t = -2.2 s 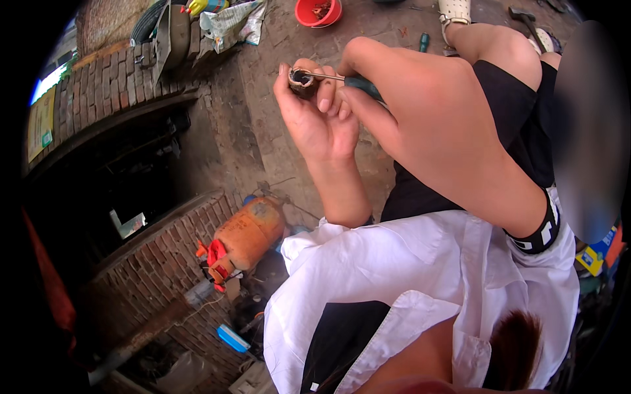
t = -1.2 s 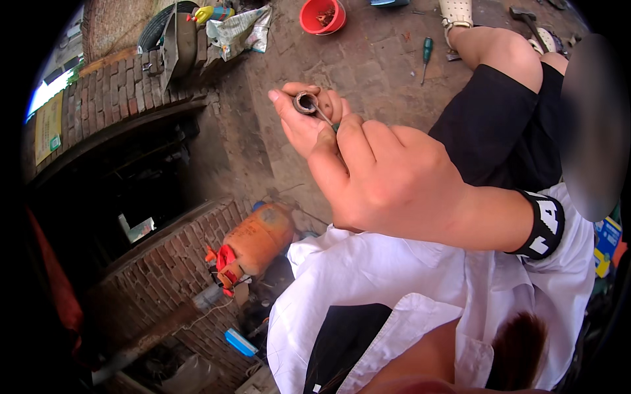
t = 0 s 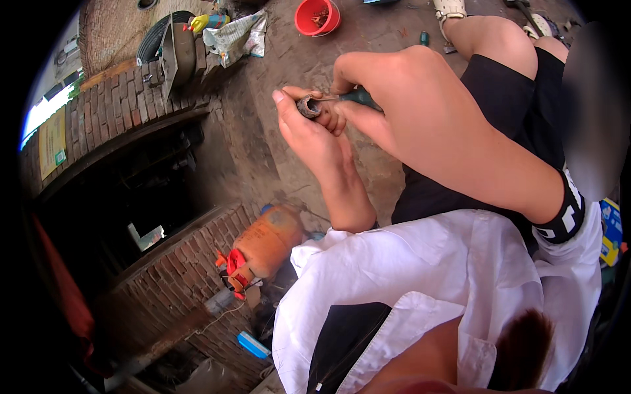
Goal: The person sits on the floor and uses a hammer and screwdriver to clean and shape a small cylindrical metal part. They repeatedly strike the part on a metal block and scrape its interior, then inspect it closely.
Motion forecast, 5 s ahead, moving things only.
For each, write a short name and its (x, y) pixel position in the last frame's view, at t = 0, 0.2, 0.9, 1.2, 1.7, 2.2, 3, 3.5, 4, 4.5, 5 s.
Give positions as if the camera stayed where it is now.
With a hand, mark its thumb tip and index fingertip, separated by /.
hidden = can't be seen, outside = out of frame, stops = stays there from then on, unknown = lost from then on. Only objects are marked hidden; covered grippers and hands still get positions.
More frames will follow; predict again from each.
small cylindrical metal part: (309, 107) (308, 108) (299, 105) (303, 103) (309, 86) outside outside hidden hidden hidden hidden
green-handled screwdriver: (353, 97) (353, 91) (329, 105) (333, 97) (343, 83) hidden outside (483, 13) (473, 13) hidden hidden
left hand: (268, 95)/(308, 100) (269, 97)/(308, 103) (257, 99)/(300, 101) (261, 97)/(304, 96) (271, 86)/(316, 76) outside outside (464, 11)/(466, 9) (459, 14)/(456, 6) (454, 12)/(449, 4) (454, 9)/(449, 4)
right hand: (355, 110)/(358, 91) (354, 102)/(358, 88) (357, 124)/(364, 110) (360, 124)/(363, 113) (373, 107)/(382, 92) unknown

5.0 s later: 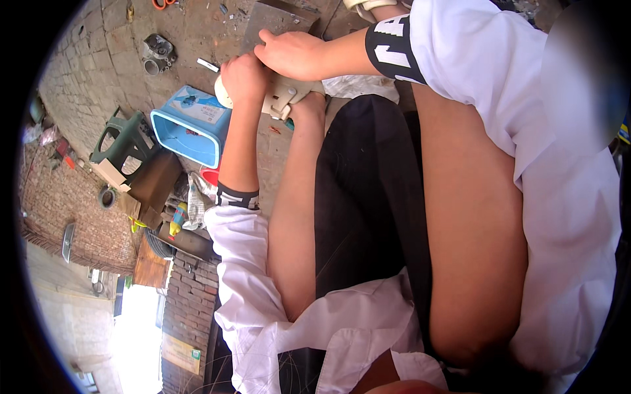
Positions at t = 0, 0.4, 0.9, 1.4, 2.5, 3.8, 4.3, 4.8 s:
green-handled screwdriver: hidden hidden (292, 34) (288, 25) (292, 20) (287, 21) (280, 36) (228, 67)
long-handled hammer: hidden hidden hidden outside (295, 66) outside (289, 38) (289, 38)
left hand: (267, 64)/(257, 65) (278, 56)/(272, 48) (289, 49)/(283, 42) (288, 37)/(282, 31) (290, 34)/(288, 33) (285, 36)/(277, 30) (269, 58)/(265, 56) (183, 95)/(210, 80)
right hand: (275, 61)/(275, 54) (280, 54)/(278, 44) outside outside (288, 12)/(304, 16) outside (288, 32)/(291, 27) (223, 83)/(233, 62)

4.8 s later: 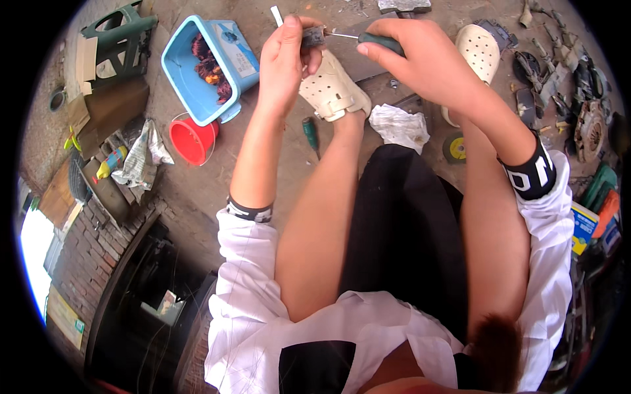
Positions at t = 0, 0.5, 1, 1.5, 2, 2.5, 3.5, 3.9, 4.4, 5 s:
small cylindrical metal part: (313, 37) (281, 74) (284, 84) (278, 92) (277, 89) (281, 86) (279, 99) (280, 105) (286, 96) (306, 98)
green-handled screwdriver: (373, 40) (345, 59) (319, 78) (315, 88) (319, 84) (319, 82) (362, 86) (355, 94) (347, 74) (322, 82)
left hand: (296, 20)/(321, 32) (255, 56)/(281, 74) (259, 63)/(281, 84) (256, 72)/(282, 85) (257, 67)/(282, 84) (262, 64)/(281, 87) (262, 69)/(286, 93) (263, 70)/(289, 102) (259, 68)/(292, 81) (278, 69)/(337, 93)
right hand: (361, 48)/(373, 40) (336, 92)/(345, 88) (322, 89)/(335, 87) (319, 100)/(325, 97) (345, 92)/(350, 88) (343, 93)/(348, 90) (364, 101)/(361, 80) (358, 107)/(350, 82) (349, 91)/(337, 67) (320, 110)/(309, 84)

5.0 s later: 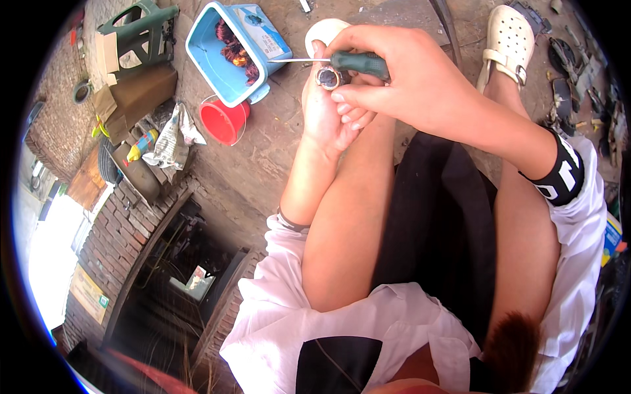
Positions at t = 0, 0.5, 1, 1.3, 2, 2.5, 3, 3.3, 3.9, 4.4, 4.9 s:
small cylindrical metal part: (330, 78) (352, 48) (371, 28) hidden hidden hidden hidden hidden (367, 38) stops
green-handled screwdriver: (345, 61) (373, 35) (383, 12) (377, 17) (368, 33) (401, 47) hidden hidden hidden (384, 38) (383, 40)
left hand: (301, 49)/(363, 72) (326, 57)/(347, 37) (374, 41)/(368, 22) (368, 27)/(364, 24) (355, 31)/(355, 28) (394, 63)/(397, 44) (368, 47)/(364, 31) (368, 46)/(362, 36) (368, 48)/(357, 36) (369, 44)/(360, 26) (369, 44)/(363, 26)
right hand: (343, 90)/(332, 63) (353, 60)/(353, 47) (380, 28)/(389, 13) (376, 26)/(381, 16) (364, 39)/(376, 36) (409, 49)/(415, 43) (390, 30)/(394, 28) (404, 26)/(408, 26) (395, 26)/(398, 24) (393, 31)/(390, 20) (389, 33)/(387, 25)

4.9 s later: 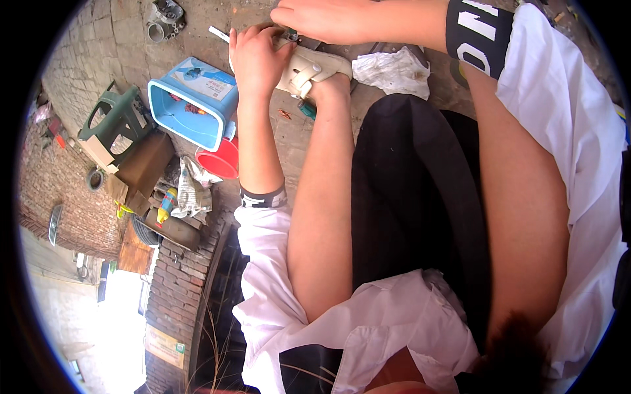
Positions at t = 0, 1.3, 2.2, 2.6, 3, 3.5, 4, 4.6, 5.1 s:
green-handled screwdriver: (293, 35) hidden hidden hidden hidden hidden hidden (286, 33) (278, 34)
right hand: (293, 26)/(289, 20) (303, 30)/(299, 24) (304, 32)/(299, 25) (304, 33)/(299, 26) (303, 36)/(301, 28) (308, 33)/(302, 26) (308, 31)/(302, 23) (297, 31)/(290, 18) outside

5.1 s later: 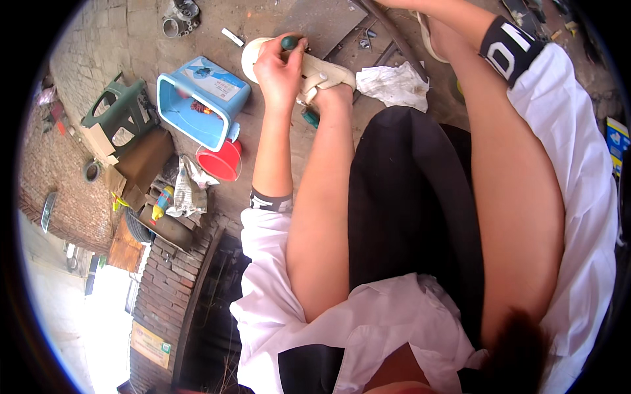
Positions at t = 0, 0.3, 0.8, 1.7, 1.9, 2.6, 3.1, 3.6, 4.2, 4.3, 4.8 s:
green-handled screwdriver: (289, 43) (276, 42) (277, 52) (312, 51) (314, 45) (259, 71) (257, 69) (254, 76) (268, 62) (275, 58) (289, 59)
long-handled hammer: (386, 26) (397, 36) (399, 28) outside (383, 47) outside outside outside stops
left hand: (302, 42)/(297, 37) (293, 41)/(289, 36) (292, 47)/(288, 42) (318, 51)/(310, 46) (319, 52)/(309, 42) (269, 58)/(264, 56) (267, 58)/(262, 56) (263, 65)/(263, 64) (280, 54)/(270, 50) (286, 52)/(274, 48) (300, 54)/(287, 49)
right hand: outside (347, 5)/(357, 0) outside/(405, 11) outside (387, 45)/(387, 23) outside outside (314, 48)/(297, 44) (316, 48)/(303, 37) (318, 47)/(306, 36) (312, 41)/(302, 31)

